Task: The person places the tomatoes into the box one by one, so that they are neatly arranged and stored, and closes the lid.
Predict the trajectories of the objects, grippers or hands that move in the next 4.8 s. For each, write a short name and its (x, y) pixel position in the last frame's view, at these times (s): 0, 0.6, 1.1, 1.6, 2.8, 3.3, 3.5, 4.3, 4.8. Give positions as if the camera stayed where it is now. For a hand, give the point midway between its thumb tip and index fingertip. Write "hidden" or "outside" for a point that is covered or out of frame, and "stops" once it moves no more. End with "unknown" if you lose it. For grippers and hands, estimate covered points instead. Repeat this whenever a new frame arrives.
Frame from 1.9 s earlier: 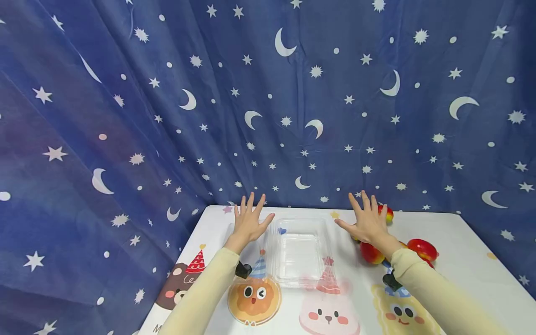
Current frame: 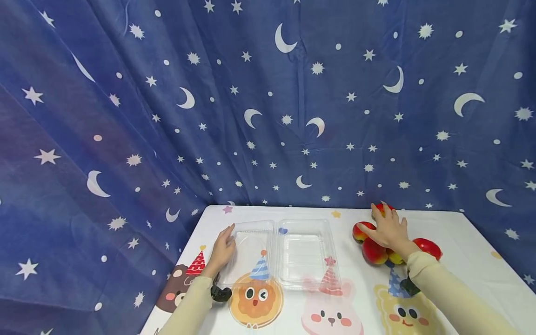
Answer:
red and yellow tomato: (427, 249) (427, 249) (427, 249) (428, 243) (435, 237) (417, 227) (403, 222) (359, 219) (340, 216)
right hand: (364, 216) (391, 219) (414, 246) (422, 244) (436, 238) (418, 224) (402, 218) (360, 215) (341, 212)

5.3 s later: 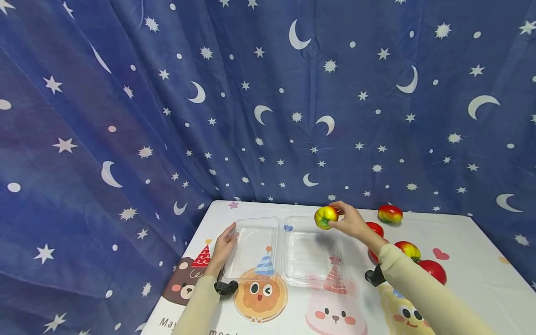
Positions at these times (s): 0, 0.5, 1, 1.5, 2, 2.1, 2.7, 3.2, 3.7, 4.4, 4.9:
red and yellow tomato: (327, 218) (313, 223) (303, 225) (299, 231) stops
right hand: (328, 214) (315, 221) (303, 223) (298, 229) (299, 228) (299, 228) (297, 227) (298, 225) (314, 214) (370, 207) (389, 209)

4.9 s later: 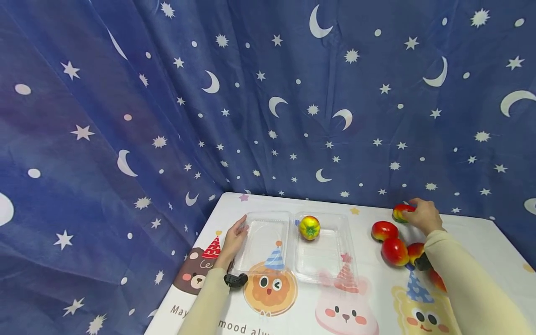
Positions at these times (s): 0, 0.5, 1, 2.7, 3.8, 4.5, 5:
red and yellow tomato: (404, 213) (404, 214) (404, 214) hidden (370, 206) (348, 211) (335, 216)

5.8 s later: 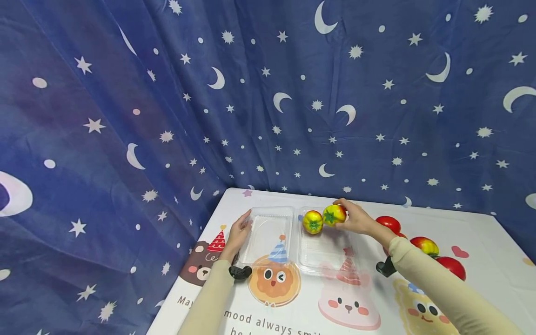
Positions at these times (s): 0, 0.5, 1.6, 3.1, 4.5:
red and yellow tomato: (395, 247) (395, 247) (395, 247) (395, 244) (384, 232)
right hand: (333, 215) (332, 219) (362, 205) (387, 234) (377, 227)

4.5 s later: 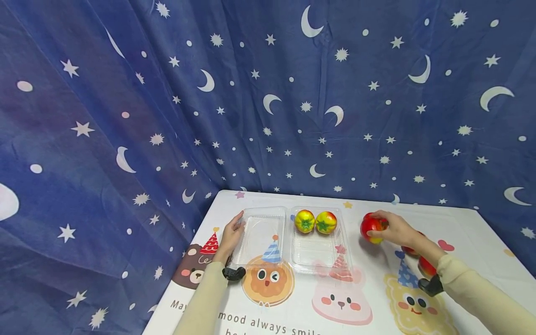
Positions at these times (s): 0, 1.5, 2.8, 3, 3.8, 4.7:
red and yellow tomato: (374, 229) (333, 222) (310, 239) (309, 239) stops
right hand: (367, 225) (332, 215) (312, 232) (310, 232) (310, 231) (326, 219)

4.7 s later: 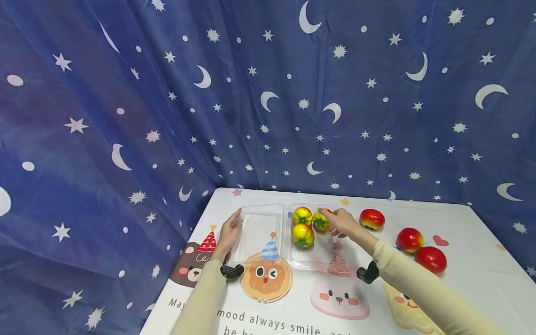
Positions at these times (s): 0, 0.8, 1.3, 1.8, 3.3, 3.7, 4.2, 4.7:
red and yellow tomato: (430, 260) (430, 260) (430, 260) hidden (425, 239) (405, 229) (379, 222) (354, 219)
right hand: (323, 216) (393, 212) (424, 224) unknown

